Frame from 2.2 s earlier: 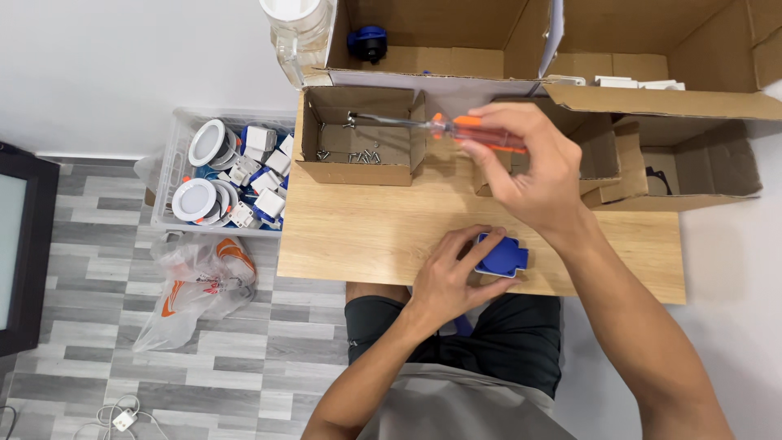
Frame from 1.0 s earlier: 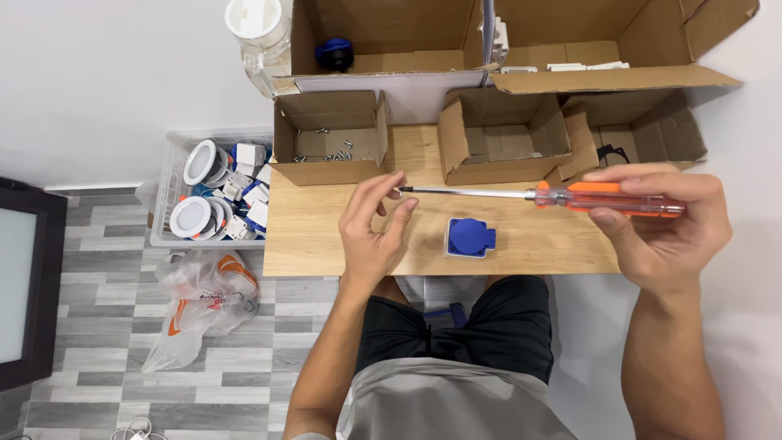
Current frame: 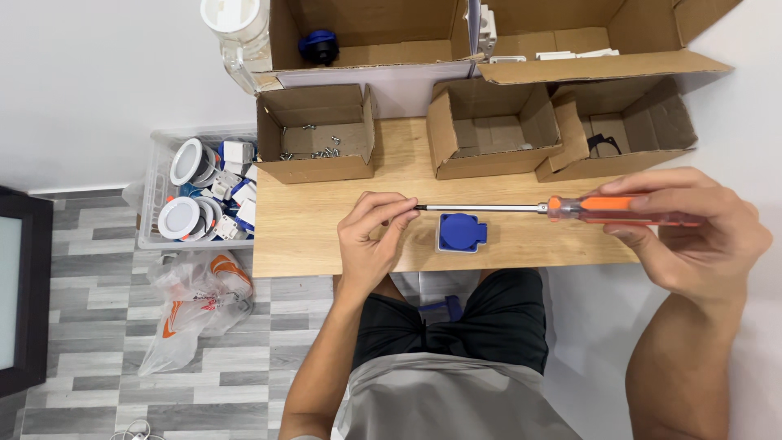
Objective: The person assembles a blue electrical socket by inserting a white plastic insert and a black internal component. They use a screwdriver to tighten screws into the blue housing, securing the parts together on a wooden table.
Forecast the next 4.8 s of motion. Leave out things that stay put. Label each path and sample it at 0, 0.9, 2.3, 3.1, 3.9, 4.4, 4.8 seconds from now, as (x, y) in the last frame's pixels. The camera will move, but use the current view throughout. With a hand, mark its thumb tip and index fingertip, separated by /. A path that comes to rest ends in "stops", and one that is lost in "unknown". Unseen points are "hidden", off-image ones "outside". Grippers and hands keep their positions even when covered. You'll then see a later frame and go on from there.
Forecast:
orange-handled screwdriver: (562, 208) (544, 205) (538, 160) (532, 159) (532, 165) stops
small silver screw: (413, 208) (422, 219) (499, 208) (500, 209) (510, 204) (498, 208) (499, 209)
left hand: (415, 211)/(415, 204) (423, 222)/(423, 218) (498, 258)/(483, 207) stops
right hand: (610, 222)/(640, 205) (591, 220)/(639, 170) (534, 167)/(569, 87) (504, 156)/(539, 83) (545, 170)/(518, 99) (489, 164)/(528, 99) (464, 166)/(532, 103)

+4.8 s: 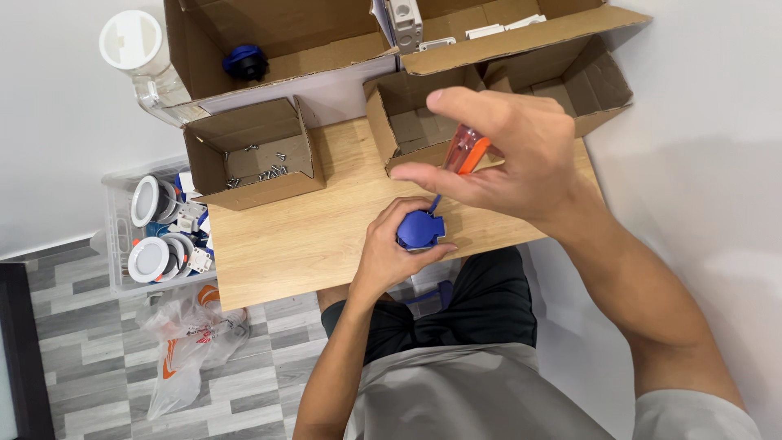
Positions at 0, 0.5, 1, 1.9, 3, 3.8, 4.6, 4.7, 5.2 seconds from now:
orange-handled screwdriver: (452, 165) (447, 177) (444, 173) (446, 169) (444, 172) (437, 170) (446, 187) (446, 188) (435, 181)
right hand: (392, 175)/(440, 103) (466, 171)/(428, 117) (407, 172)/(425, 114) (418, 177)/(422, 97) (425, 176)/(419, 109) (434, 170)/(402, 102) (389, 220)/(430, 113) (393, 224)/(422, 124) (430, 189)/(415, 128)

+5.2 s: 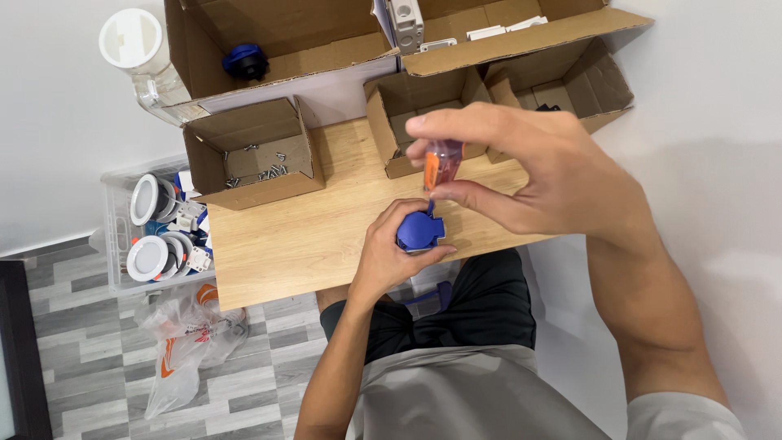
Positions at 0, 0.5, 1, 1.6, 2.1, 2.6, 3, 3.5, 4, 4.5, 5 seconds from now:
orange-handled screwdriver: (435, 181) (449, 175) (442, 190) (442, 187) (439, 190) (467, 174) (397, 119) (274, 129) (284, 122) (400, 139) (517, 205)
small silver screw: hidden hidden hidden hidden hidden hidden (238, 147) (227, 148) (222, 142) (266, 153) (364, 209)
left hand: (455, 251)/(431, 207) (455, 251)/(431, 208) (455, 251)/(432, 206) (455, 251)/(430, 208) (455, 252)/(430, 210) (449, 251)/(426, 211) (445, 250)/(425, 209) (444, 249)/(424, 210) (444, 249)/(423, 212) (412, 241)/(392, 209) (382, 212)/(371, 196)
right hand: (429, 189)/(415, 128) (404, 180)/(421, 119) (466, 182)/(426, 147) (433, 206)/(430, 132) (422, 218)/(433, 145) (473, 200)/(483, 129) (425, 122)/(441, 92) (295, 142)/(298, 110) (307, 135)/(317, 98) (428, 151)/(490, 117) (563, 220)/(648, 188)

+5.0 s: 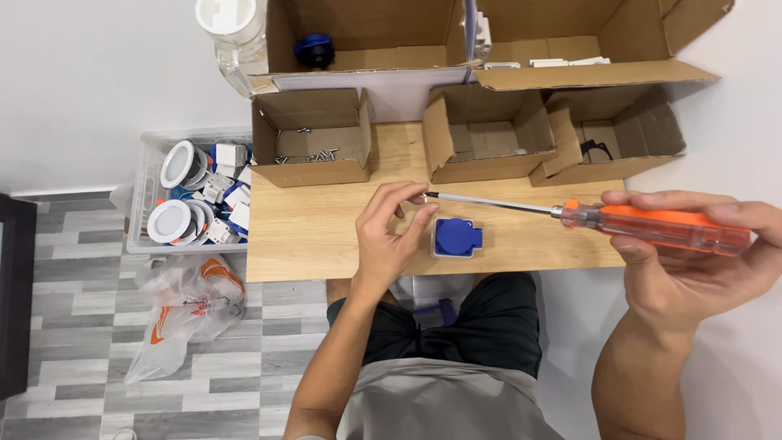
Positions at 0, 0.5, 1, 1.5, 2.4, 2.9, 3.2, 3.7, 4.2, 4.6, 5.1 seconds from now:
orange-handled screwdriver: (579, 215) (581, 221) (567, 221) (548, 217) (502, 200) (485, 166) (474, 166) (465, 164) (471, 160) (466, 159) (470, 154)
small silver screw: (424, 197) (430, 205) (428, 209) (421, 215) (421, 218) (444, 212) (441, 215) (440, 213) (444, 215) stops
left hand: (433, 205)/(425, 188) (430, 208)/(429, 201) (427, 210)/(424, 205) (419, 216)/(416, 212) (422, 220)/(418, 216) (465, 261)/(443, 210) stops
right hand: (624, 234)/(717, 215) (627, 233)/(711, 218) (606, 236)/(686, 216) (581, 228)/(654, 200) (517, 223)/(583, 152) (494, 166)/(528, 82) (479, 165)/(500, 91) (478, 165)/(480, 88) (432, 151)/(463, 91) (432, 158)/(452, 100) (448, 164)/(464, 81)

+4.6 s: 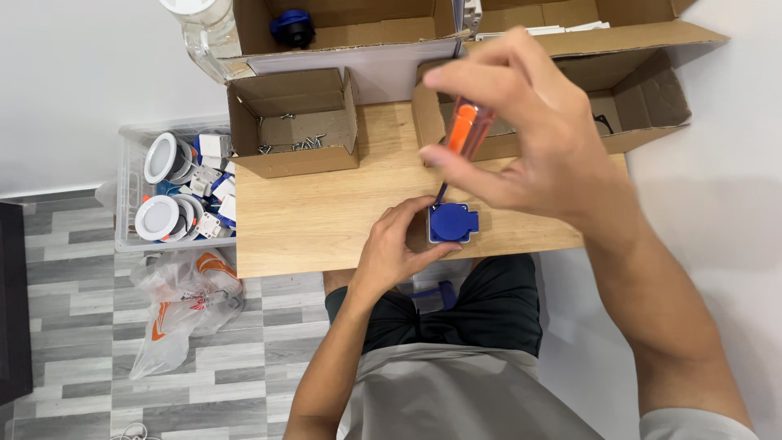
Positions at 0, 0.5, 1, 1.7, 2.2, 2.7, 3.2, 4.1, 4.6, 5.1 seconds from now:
right hand: (419, 146)/(437, 81) (437, 152)/(449, 59) (416, 122)/(449, 75) (444, 156)/(444, 75) (434, 128)/(450, 85) (457, 143)/(448, 77) (420, 165)/(455, 92) (429, 161)/(446, 98) (462, 145)/(443, 76) (441, 170)/(463, 95)

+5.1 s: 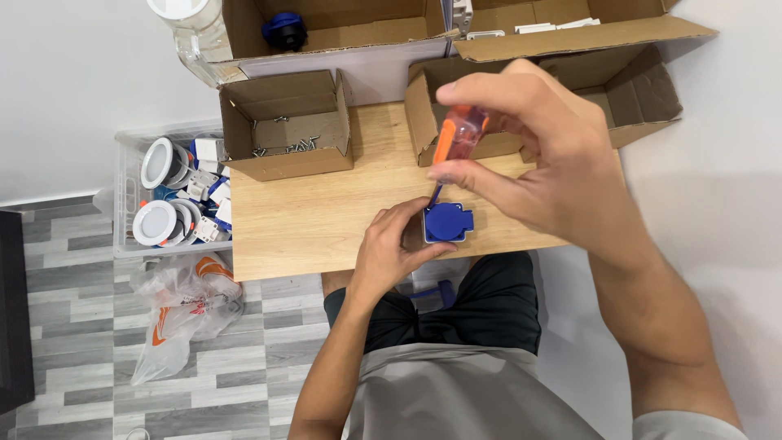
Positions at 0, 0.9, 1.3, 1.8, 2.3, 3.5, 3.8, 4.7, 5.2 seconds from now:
orange-handled screwdriver: (446, 159) (446, 166) (442, 163) (445, 167) (447, 153) (433, 166) (432, 157) (443, 178) (445, 170)
small silver screw: (430, 209) (430, 210) (432, 210) (430, 210) (430, 211) (402, 204) (389, 197) (385, 195) (422, 219)
right hand: (429, 171)/(448, 96) (426, 170)/(438, 109) (427, 161)/(429, 102) (439, 165)/(433, 112) (438, 156)/(441, 82) (432, 178)/(438, 97) (430, 160)/(447, 91) (485, 171)/(478, 130) (456, 162)/(442, 92)

